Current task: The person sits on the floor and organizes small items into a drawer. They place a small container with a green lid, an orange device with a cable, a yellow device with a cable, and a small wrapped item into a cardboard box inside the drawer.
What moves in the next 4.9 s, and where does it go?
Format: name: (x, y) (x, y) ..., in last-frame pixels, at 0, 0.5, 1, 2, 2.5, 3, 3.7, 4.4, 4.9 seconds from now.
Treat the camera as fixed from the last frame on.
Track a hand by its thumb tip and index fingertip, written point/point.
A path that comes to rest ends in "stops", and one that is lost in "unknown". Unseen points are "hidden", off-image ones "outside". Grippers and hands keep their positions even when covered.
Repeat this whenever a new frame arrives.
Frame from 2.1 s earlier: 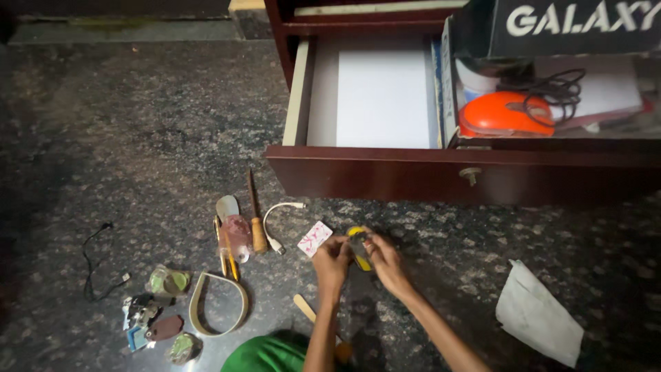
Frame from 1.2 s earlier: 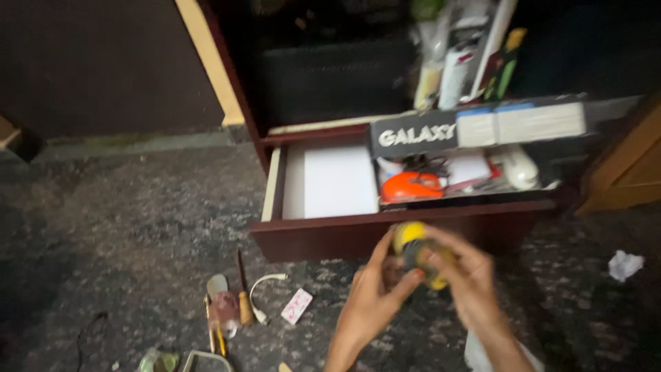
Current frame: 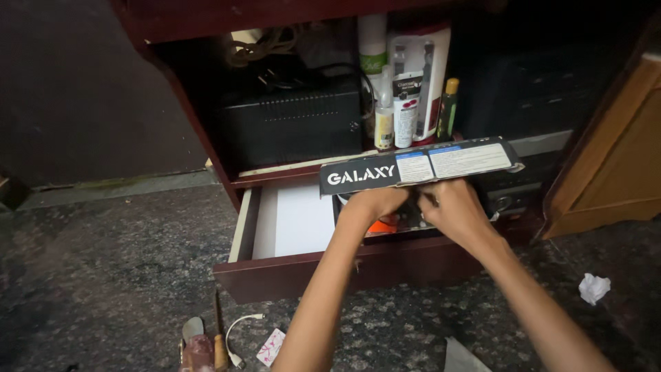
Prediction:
yellow computer mouse with cable: (443, 207) (441, 210) (435, 204) (442, 200) (446, 198) (454, 199) (456, 216) (428, 202) (428, 202)
Galaxy cardboard box: (415, 186) (415, 186) (415, 186) (415, 186) (415, 186) (415, 186) (415, 186) (406, 161) (422, 188)
left hand: (404, 191)/(403, 183) (403, 204)/(411, 193) (420, 215)/(413, 193) (402, 195)/(396, 179) (395, 229)/(392, 212) (415, 223)/(388, 222) (404, 221)/(398, 218) stops
right hand: (425, 200)/(422, 188) (449, 213)/(447, 196) (433, 210)/(428, 190) (414, 218)/(415, 190) (404, 224)/(404, 193) (416, 225)/(411, 191) (433, 203)/(428, 190) (419, 109)/(415, 84) (425, 204)/(421, 191)

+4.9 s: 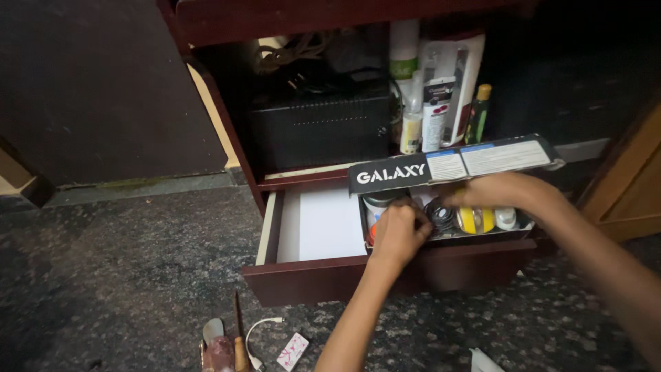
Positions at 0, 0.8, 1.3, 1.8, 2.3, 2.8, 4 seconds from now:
Galaxy cardboard box: (449, 191) (440, 158) (441, 182) (445, 185) (439, 179) stops
dark red wooden drawer: (384, 251) (384, 251) (391, 273) (396, 276) (387, 268) stops
left hand: (429, 227)/(425, 224) (407, 221)/(397, 214) (370, 262)/(360, 280) (362, 258)/(358, 270) (373, 183)/(355, 160) (365, 176)/(345, 146) (361, 199)/(360, 178)
right hand: (453, 207)/(448, 195) (517, 90)/(512, 109) (505, 104)/(506, 115) (496, 122)/(527, 113) (510, 111)/(521, 87) (510, 127)/(508, 149) (451, 231)/(446, 226)

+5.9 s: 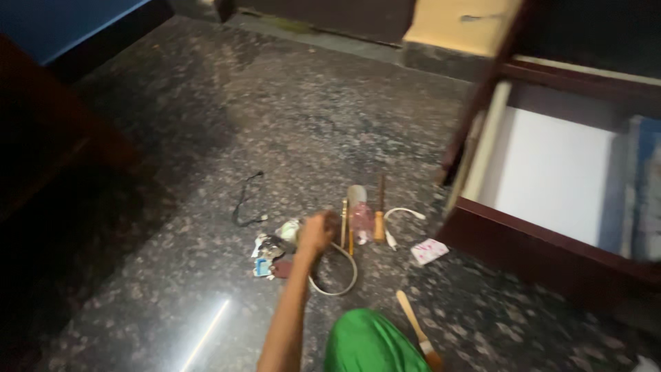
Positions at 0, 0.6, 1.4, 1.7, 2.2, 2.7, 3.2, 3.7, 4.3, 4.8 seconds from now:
small wrapped green round item: hidden (284, 227) (284, 227) (271, 210) (339, 134) outside outside outside outside outside
small shiny wrapped green item: (289, 229) (289, 229) (278, 226) (274, 224) (383, 192) (646, 114) hidden hidden outside outside
keys with dark keychain: (273, 247) (273, 247) (279, 246) (282, 245) (315, 182) outside outside outside outside outside
left hand: (329, 231)/(332, 218) (273, 227)/(275, 212) (310, 238)/(304, 223) (279, 223)/(273, 215) (330, 146)/(336, 133) outside outside outside outside outside

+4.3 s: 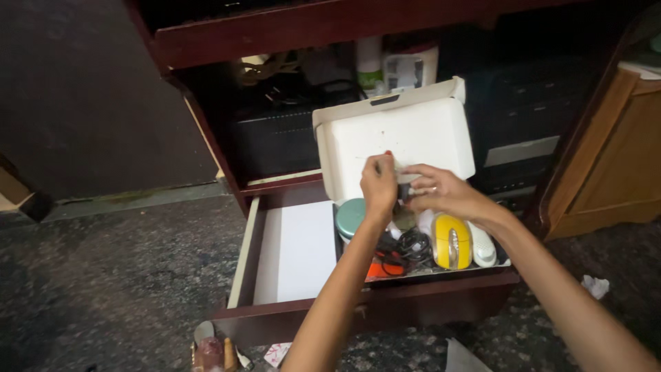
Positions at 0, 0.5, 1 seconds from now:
small shiny wrapped green item: (380, 167) (399, 166) (402, 170)
keys with dark keychain: (404, 192) (442, 175) (435, 182)
left hand: (387, 158)/(387, 159) (399, 163)/(391, 153) (405, 169)/(397, 158)
right hand: (412, 203)/(404, 171) (440, 172)/(435, 167) (447, 180)/(446, 176)

